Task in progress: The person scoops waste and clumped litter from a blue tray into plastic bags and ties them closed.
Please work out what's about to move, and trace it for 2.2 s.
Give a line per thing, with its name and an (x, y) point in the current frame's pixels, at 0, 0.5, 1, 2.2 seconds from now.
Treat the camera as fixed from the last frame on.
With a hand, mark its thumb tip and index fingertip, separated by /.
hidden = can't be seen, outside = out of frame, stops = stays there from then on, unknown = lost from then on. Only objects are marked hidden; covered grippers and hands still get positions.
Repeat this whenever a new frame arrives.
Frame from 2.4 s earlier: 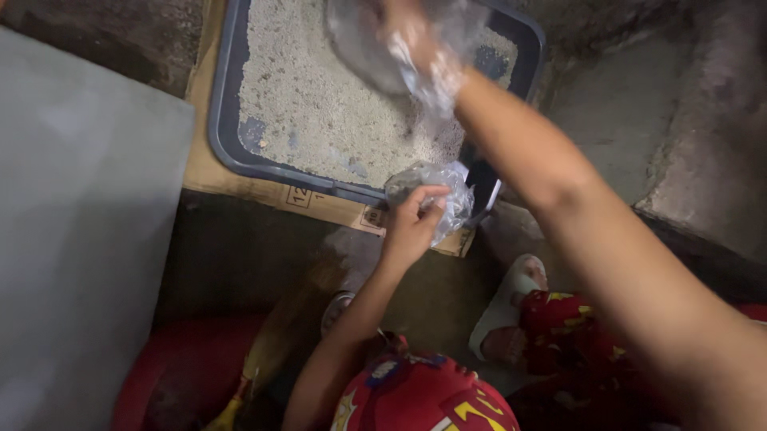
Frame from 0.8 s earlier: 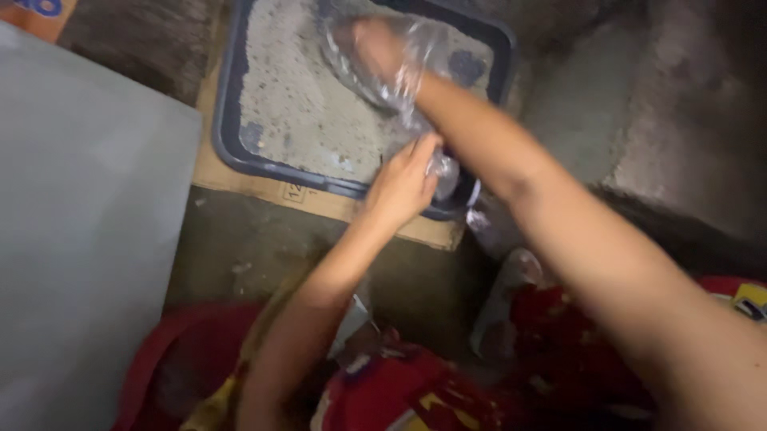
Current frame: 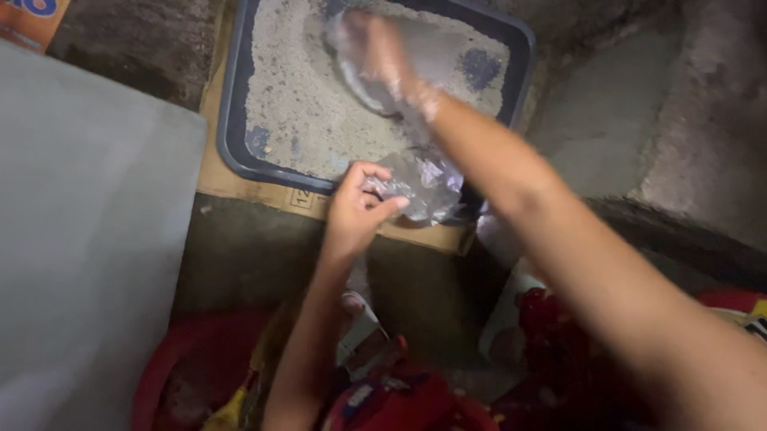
clear plastic bag with litter waste: (419, 187) (416, 196) (457, 199) (440, 193)
empty clear plastic bag: (383, 69) (559, 134) (576, 204) (517, 109)
left hand: (403, 202)/(386, 178) (358, 187)/(372, 176) (429, 191)/(443, 135) (430, 171)/(424, 101)
right hand: (353, 34)/(351, 47) (472, 118)/(457, 105) (491, 190)/(470, 174) (463, 90)/(458, 75)

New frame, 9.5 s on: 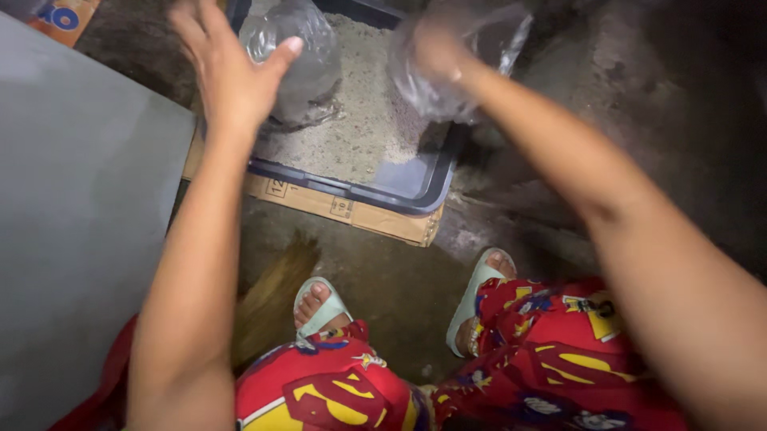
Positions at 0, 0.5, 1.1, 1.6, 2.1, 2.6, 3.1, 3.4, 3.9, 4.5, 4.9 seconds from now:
clear plastic bag with litter waste: (296, 66) (296, 66) (296, 66) (302, 63) (303, 79) (274, 65) (293, 74) (304, 72) (323, 82) (352, 96) (327, 71)
empty clear plastic bag: (455, 62) (439, 102) (410, 102) (383, 128) stops
left hand: (294, 51)/(237, 1) (385, 98)/(396, 91) (330, 117)/(334, 116) (276, 87)/(264, 19) (289, 49)/(258, 21) (298, 63)/(263, 46) (293, 63)/(293, 71) (292, 60)/(281, 47) (315, 45)/(318, 31) (347, 55)/(340, 43) (309, 31)/(308, 22)
right hand: (404, 57)/(395, 49) (388, 97)/(378, 91) (453, 51)/(442, 42) (326, 91)/(339, 7) (290, 63)/(282, 43) (227, 40)/(230, 33) (258, 19)/(257, 13) (326, 4)/(328, 0) (329, 112)/(320, 108) (374, 32)/(371, 27) (326, 9)/(333, 2)

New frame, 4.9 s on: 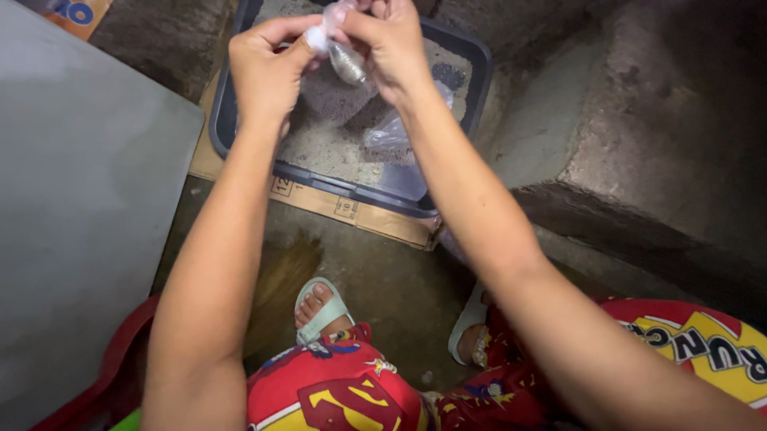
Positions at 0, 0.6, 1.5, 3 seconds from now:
clear plastic bag with litter waste: (338, 74) (320, 74) (338, 89) (353, 91)
left hand: (320, 33)/(318, 24) (312, 39)/(314, 33) (336, 49)/(329, 46) (345, 40)/(328, 35)
right hand: (337, 12)/(344, 4) (325, 48)/(337, 42) (339, 53)/(353, 48) (367, 53)/(372, 49)

